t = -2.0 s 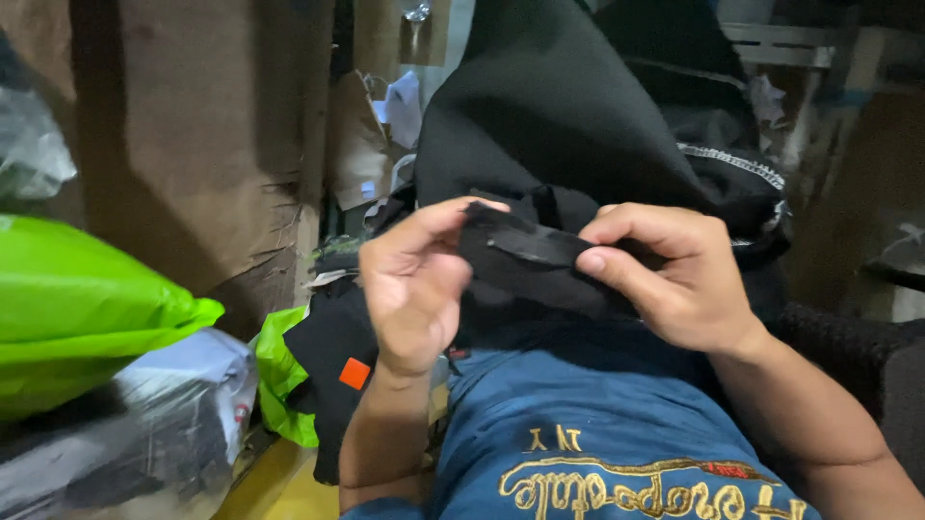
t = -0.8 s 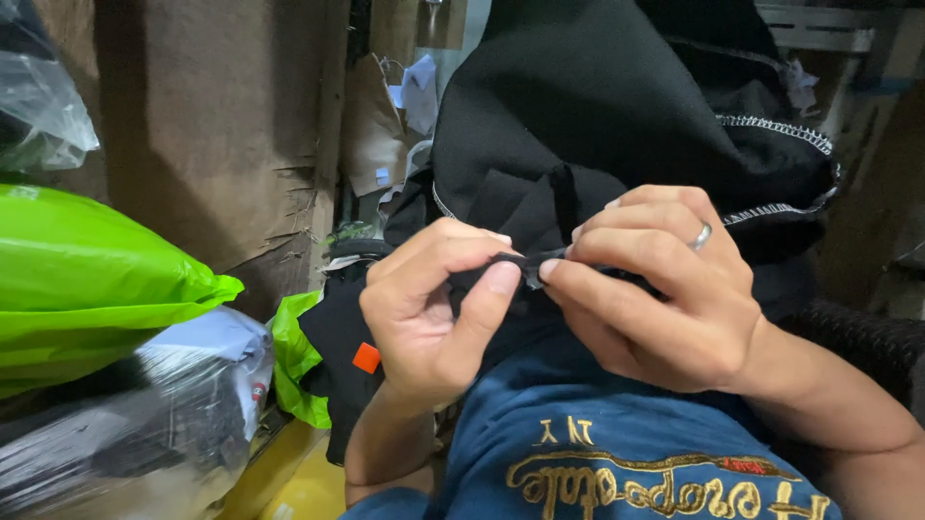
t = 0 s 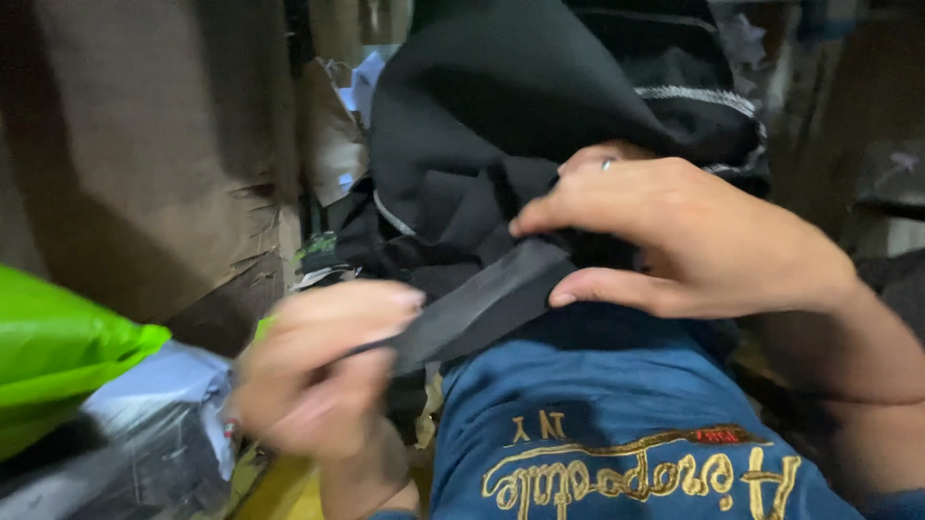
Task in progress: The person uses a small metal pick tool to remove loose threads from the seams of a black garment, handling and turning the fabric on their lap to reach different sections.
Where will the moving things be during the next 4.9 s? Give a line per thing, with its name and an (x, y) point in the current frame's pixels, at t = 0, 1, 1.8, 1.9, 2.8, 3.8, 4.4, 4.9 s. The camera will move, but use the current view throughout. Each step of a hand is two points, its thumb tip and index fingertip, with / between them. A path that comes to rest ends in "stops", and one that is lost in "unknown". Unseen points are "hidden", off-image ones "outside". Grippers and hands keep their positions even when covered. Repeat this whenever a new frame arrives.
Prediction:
black garment with white stitching: (535, 152) (557, 154) (551, 150) (549, 149) (549, 135) (558, 179) (503, 168) (507, 149)
left hand: (357, 356)/(374, 324) (504, 181)/(498, 194) (553, 250)/(529, 239) (533, 241)/(521, 245) (503, 245)/(510, 258) (537, 320)/(526, 341) (523, 289)/(529, 289) (527, 281)/(519, 278)
right hand: (557, 300)/(527, 237) (604, 234)/(600, 194) (552, 243)/(565, 242) (547, 250)/(554, 247) (523, 277)/(533, 247) outside/(749, 28) unknown

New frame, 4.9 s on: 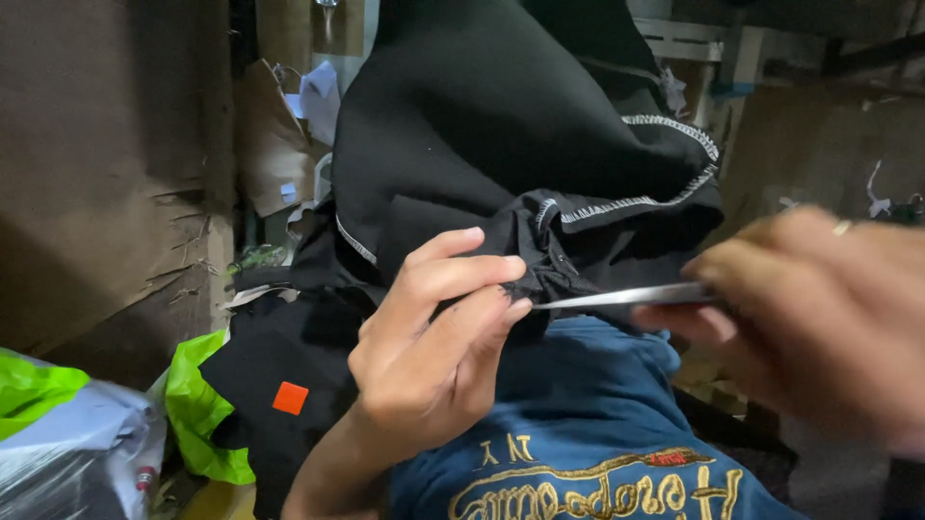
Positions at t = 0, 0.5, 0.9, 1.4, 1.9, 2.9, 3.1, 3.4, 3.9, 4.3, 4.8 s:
black garment with white stitching: (499, 173) (499, 178) (506, 174) (512, 177) (505, 170) (512, 163) (517, 163) (523, 168) (519, 172) (517, 172) (510, 170)
metal scissors: (687, 293) (671, 301) (667, 305) (660, 302) (644, 284) (634, 288) (620, 295) (625, 281) (629, 264) (619, 259) (658, 300)
left hand: (515, 304)/(507, 301) (527, 312)/(518, 307) (541, 311)/(530, 308) (542, 310)/(533, 306) (550, 310)/(542, 309) (526, 306)/(527, 305) (531, 302)/(527, 309) (541, 322)/(535, 319) (549, 318)/(539, 311) (563, 316)/(562, 321) (558, 328)/(555, 322)
right hand: (659, 314)/(696, 274) (644, 320)/(690, 274) (658, 338)/(689, 279) (642, 320)/(677, 268) (580, 320)/(544, 248) (553, 323)/(552, 309) (556, 318)/(558, 307) (567, 314)/(572, 314) (577, 306)/(571, 309) (563, 295)/(554, 288) (620, 331)/(661, 282)

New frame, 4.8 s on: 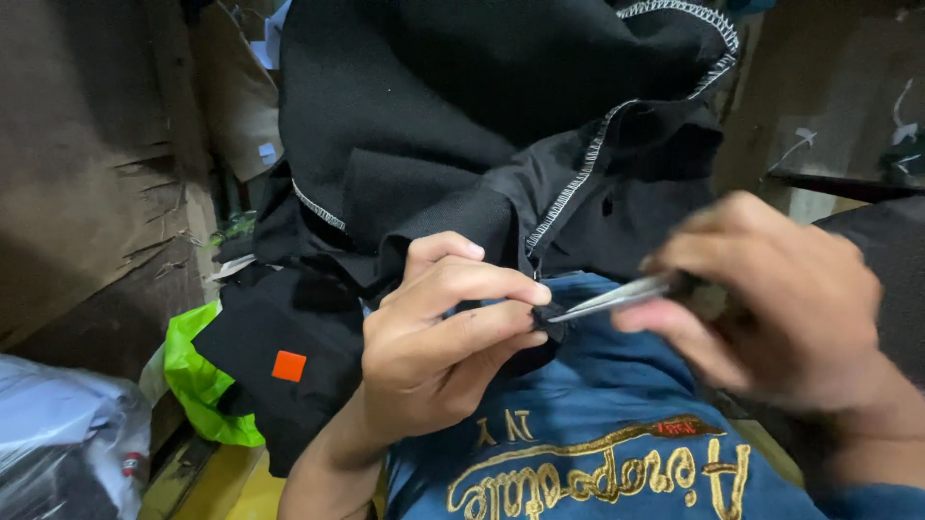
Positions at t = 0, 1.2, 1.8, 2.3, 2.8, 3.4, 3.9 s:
black garment with white stitching: (477, 144) (472, 148) (472, 149) (471, 146) (474, 177) (501, 159) (478, 156)
metal scissors: (658, 286) (688, 323) (679, 315) (645, 323) (720, 257) (875, 164) (807, 164)
left hand: (540, 330)/(537, 324) (548, 319)/(542, 327) (554, 318)/(547, 329) (533, 337)/(525, 337) (414, 339)/(426, 340) (347, 358)/(360, 365) (294, 361)/(300, 363)
right hand: (613, 322)/(661, 264) (644, 331)/(688, 282) (650, 316)/(666, 263) (557, 351)/(529, 297) (611, 257)/(642, 263) (721, 171)/(738, 167) (700, 171)/(683, 147)

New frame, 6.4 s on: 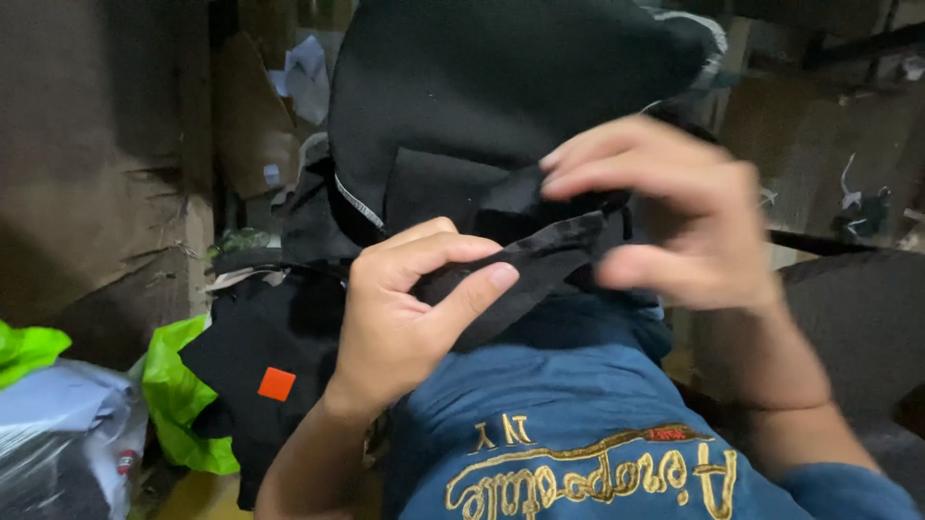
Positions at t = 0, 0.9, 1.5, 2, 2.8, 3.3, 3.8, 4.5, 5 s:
black garment with white stitching: (499, 166) (543, 159) (527, 208) (505, 212) (474, 201) (478, 203) (485, 194) (476, 191) (472, 196)
left hand: (509, 269)/(501, 258) (547, 293)/(539, 283) (402, 277)/(408, 284) (532, 351)/(506, 330) (518, 312)/(519, 300) (498, 315)/(496, 312) (511, 325)/(497, 319) (521, 329)/(513, 311) (513, 329)/(500, 318)
right hand: (606, 270)/(565, 192) (573, 249)/(564, 264) (577, 265)/(565, 273) (598, 289)/(591, 287) (543, 303)/(536, 279) (634, 265)/(646, 250) (559, 292)/(571, 290) (534, 327)/(517, 300) (581, 286)/(602, 244)

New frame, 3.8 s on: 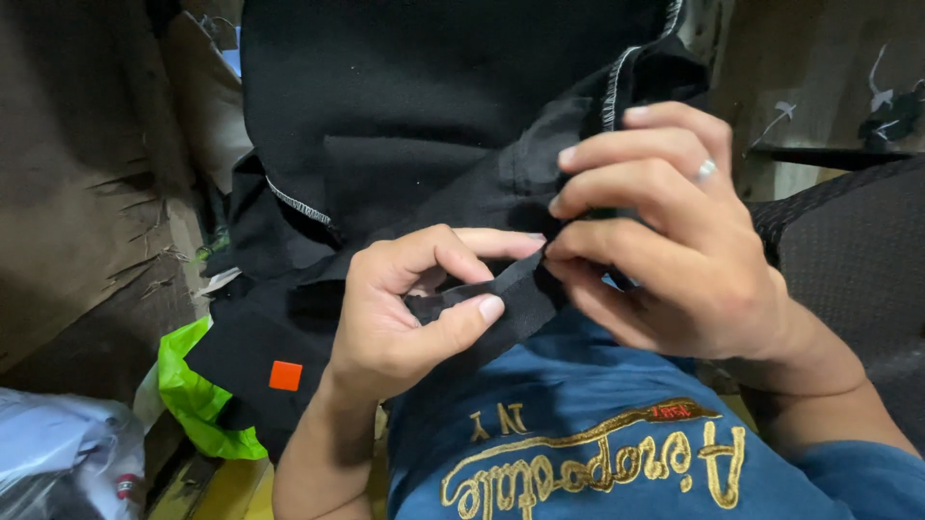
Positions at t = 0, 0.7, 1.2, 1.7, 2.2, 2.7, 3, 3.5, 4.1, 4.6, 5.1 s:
black garment with white stitching: (448, 152) (436, 150) (436, 155) (431, 153) (435, 156) (432, 151) (430, 153) (433, 155) (479, 107) (524, 83) (535, 117)
left hand: (499, 301)/(483, 297) (512, 304)/(501, 284) (502, 305)/(488, 293) (497, 308)/(484, 288) (493, 306)/(489, 290) (496, 305)/(491, 281) (509, 314)/(496, 289) (505, 301)/(495, 285) (382, 221)/(392, 236) (525, 290)/(512, 222) (510, 253)/(502, 256)
right hand: (550, 258)/(564, 253) (522, 305)/(500, 274) (577, 245)/(596, 193) (524, 270)/(519, 266) (517, 312)/(508, 267) (588, 345)/(613, 308) (525, 290)/(521, 291) (521, 305)/(506, 251) (495, 268)/(503, 262) (504, 272)/(517, 274) (536, 269)/(532, 259)

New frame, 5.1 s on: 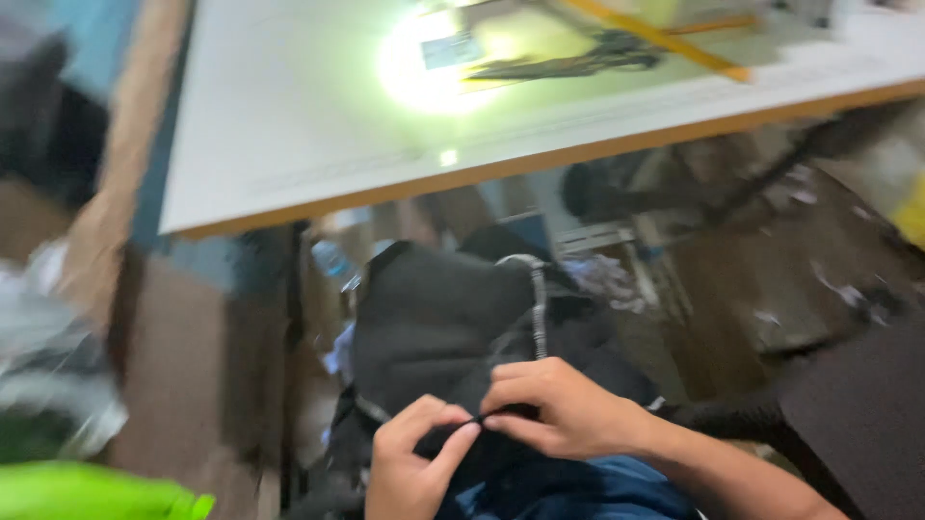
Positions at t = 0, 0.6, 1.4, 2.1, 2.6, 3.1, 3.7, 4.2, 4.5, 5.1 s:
black garment with white stitching: (470, 347) (457, 346) (468, 414) (412, 356) (424, 334) (422, 338) (414, 330) (434, 325) (448, 320) (457, 322)
left hand: (476, 425)/(473, 429) (478, 420)/(478, 421) (479, 468)/(480, 470) (434, 405)/(441, 407) (443, 392)/(452, 399) (455, 402)/(458, 403) (439, 384)/(452, 386) (421, 373)/(414, 357) (452, 369)/(457, 357) (468, 393)/(463, 403)
right hand: (487, 427)/(487, 424) (485, 432)/(483, 425) (486, 481)/(486, 478) (483, 392)/(486, 387) (526, 373)/(529, 374) (520, 385)/(514, 385) (509, 380)/(504, 380) (494, 355)/(497, 352) (485, 376)/(482, 375) (487, 387)/(494, 390)

